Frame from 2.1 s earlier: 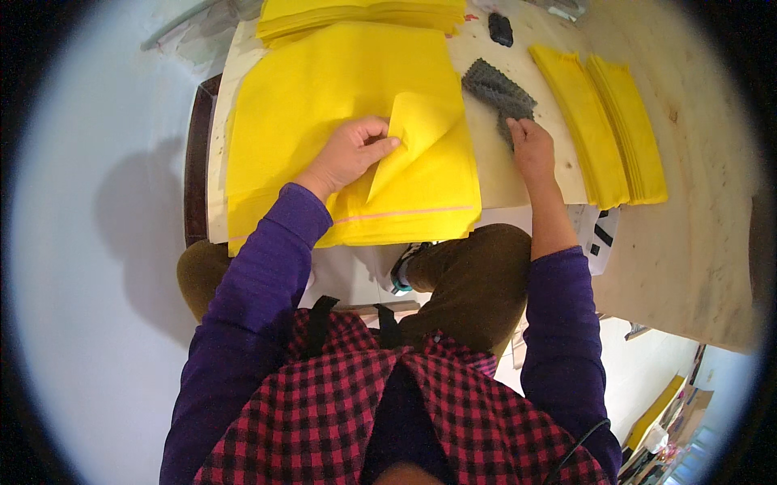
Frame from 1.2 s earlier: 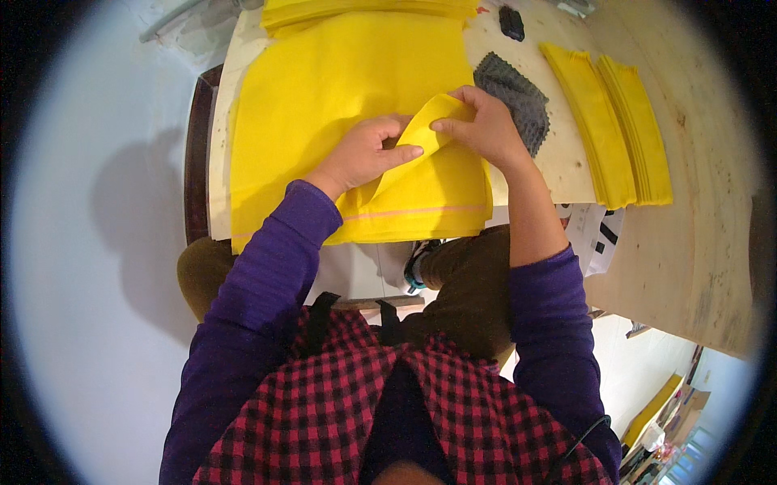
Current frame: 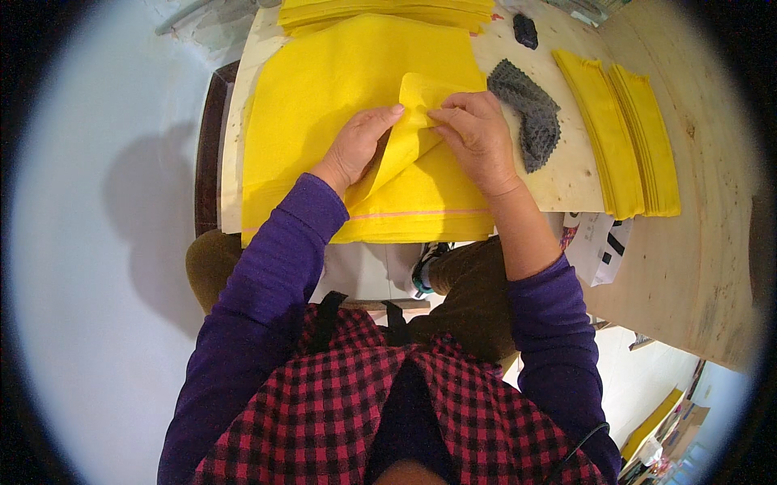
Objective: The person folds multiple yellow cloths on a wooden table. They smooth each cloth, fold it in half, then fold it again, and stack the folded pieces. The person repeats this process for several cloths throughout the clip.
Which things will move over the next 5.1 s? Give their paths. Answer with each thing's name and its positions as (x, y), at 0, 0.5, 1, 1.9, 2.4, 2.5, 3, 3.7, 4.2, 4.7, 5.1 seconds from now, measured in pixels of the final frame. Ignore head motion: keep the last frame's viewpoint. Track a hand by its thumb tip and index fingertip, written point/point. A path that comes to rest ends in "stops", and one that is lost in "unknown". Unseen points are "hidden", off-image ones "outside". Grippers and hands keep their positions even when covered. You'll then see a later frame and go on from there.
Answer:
left hand: (398, 106)/(414, 123) (399, 113)/(413, 122) (413, 124)/(428, 133) (391, 133)/(409, 120) (342, 188)/(363, 155) (322, 185)/(343, 154) (246, 178)/(241, 139) (244, 150)/(253, 134) (248, 158)/(255, 150) (250, 136)/(258, 138) (258, 138)/(265, 144)
right hand: (441, 130)/(438, 114) (480, 187)/(488, 174) (464, 137)/(471, 70) (470, 156)/(462, 140) (470, 147)/(466, 135) (471, 140)/(471, 130) (480, 132)/(479, 127) (491, 129)/(489, 117) (492, 140)/(487, 132) (490, 112)/(485, 109) (485, 109)/(484, 106)

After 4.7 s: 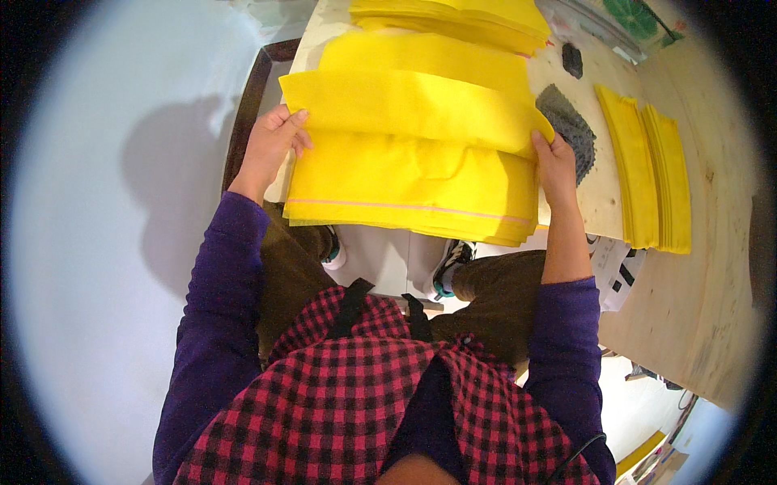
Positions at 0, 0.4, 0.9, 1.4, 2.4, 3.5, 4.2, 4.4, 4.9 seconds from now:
left hand: (305, 113)/(312, 117) (311, 118)/(317, 125) (319, 123)/(321, 123) (323, 142)/(325, 122) (303, 110)/(317, 118) (294, 98)/(323, 105) (314, 114)/(324, 116) (319, 121)/(328, 118) (323, 131)/(329, 118)
right hand: (535, 131)/(530, 128) (530, 128)/(528, 124) (535, 124)/(530, 124) (553, 118)/(538, 121) (533, 133)/(532, 123) (405, 232)/(408, 198) (572, 134)/(581, 135) (579, 114)/(587, 111) (390, 116)/(394, 84)

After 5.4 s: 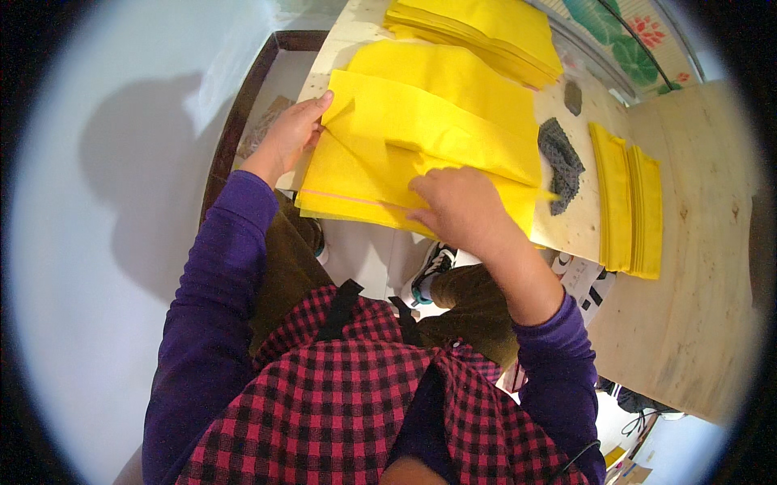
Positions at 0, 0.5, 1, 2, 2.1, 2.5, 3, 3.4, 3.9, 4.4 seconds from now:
bunch of yellow cloth sheets: (433, 109) (438, 110) (441, 121) (442, 121) (441, 120) (443, 119) (444, 116) (443, 119) stops
left hand: (332, 95)/(342, 107) (336, 116)/(336, 117) (326, 129)/(332, 120) (326, 129)/(334, 115) (326, 127)/(332, 116) (333, 114)/(337, 109) (331, 107)/(335, 105) (332, 110)/(336, 110) (334, 106)/(336, 113) (332, 110)/(332, 117)
right hand: (417, 214)/(424, 192) (518, 171)/(537, 140) (523, 193)/(544, 157) (532, 182)/(530, 178) (535, 179)/(532, 177) (539, 174)/(533, 171) (540, 171)/(536, 166) (529, 176)/(526, 175) (534, 187)/(528, 191) (529, 186)/(529, 197)

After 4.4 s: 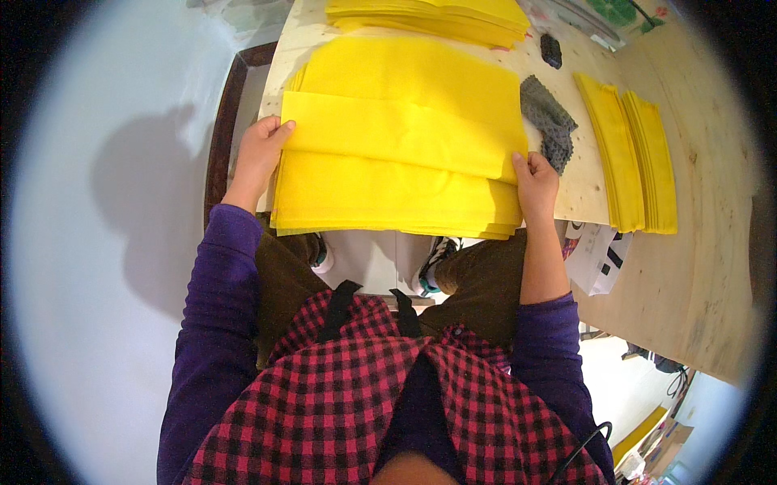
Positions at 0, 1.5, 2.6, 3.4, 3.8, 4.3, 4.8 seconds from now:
left hand: (291, 123)/(294, 129) (302, 123)/(292, 125) (463, 163)/(463, 137) (294, 131)/(284, 114) (296, 128)/(299, 128) (300, 114)/(267, 108) (289, 158)/(266, 142)
right hand: (515, 155)/(519, 166) (375, 143)/(391, 100) (469, 149)/(500, 126) unknown

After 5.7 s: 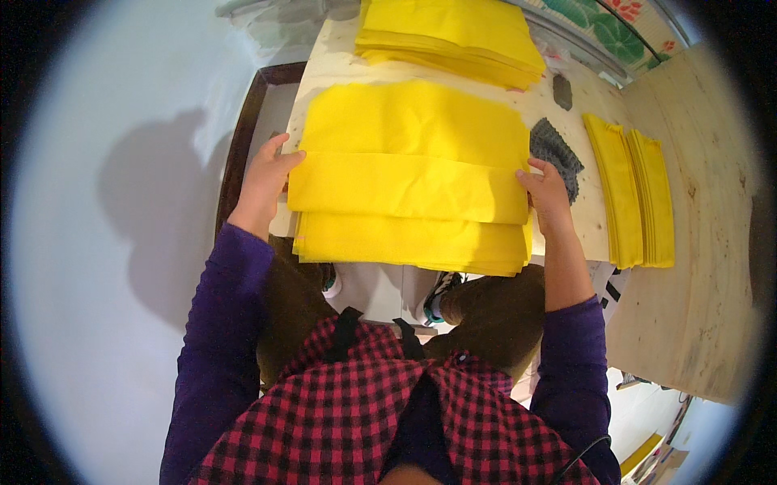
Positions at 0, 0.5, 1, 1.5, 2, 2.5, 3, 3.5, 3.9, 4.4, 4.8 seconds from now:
bunch of yellow cloth sheets: (413, 154) (417, 158) (417, 159) (417, 162) (417, 158) (415, 159) (417, 163) (418, 174) (415, 175) (425, 174) (423, 172)
left hand: (301, 154)/(287, 139) (316, 131)/(310, 110) (325, 111)/(318, 86) (323, 117)/(318, 90) (317, 119)/(313, 98) (318, 114)/(319, 108) (319, 116)/(322, 108) (303, 141)/(313, 136) (289, 134)/(303, 131) (435, 154)/(440, 119) (427, 172)/(430, 139)
right hand: (519, 173)/(528, 163) (524, 162)/(529, 153) (525, 142)/(526, 134) (524, 145)/(524, 138) (531, 145)/(533, 139) (528, 143)/(526, 131) (527, 147)/(525, 137) (525, 166)/(527, 163) (523, 167)/(525, 165) (518, 166)/(521, 166) (519, 164)/(517, 161)

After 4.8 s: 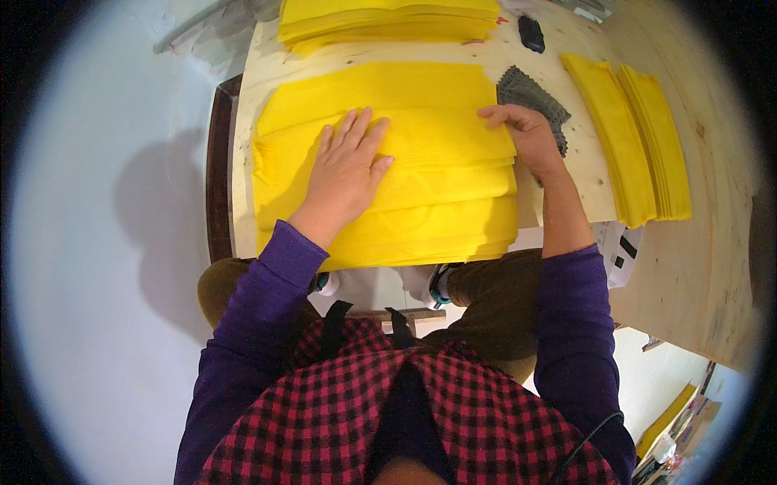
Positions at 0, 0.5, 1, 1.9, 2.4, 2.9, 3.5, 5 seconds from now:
right hand: (494, 125)/(490, 123) (504, 111)/(502, 98) (493, 110)/(494, 96) (401, 143)/(425, 102) (445, 144)/(475, 107) (398, 131)/(432, 87) (424, 135)/(460, 100) (441, 130)/(480, 101)

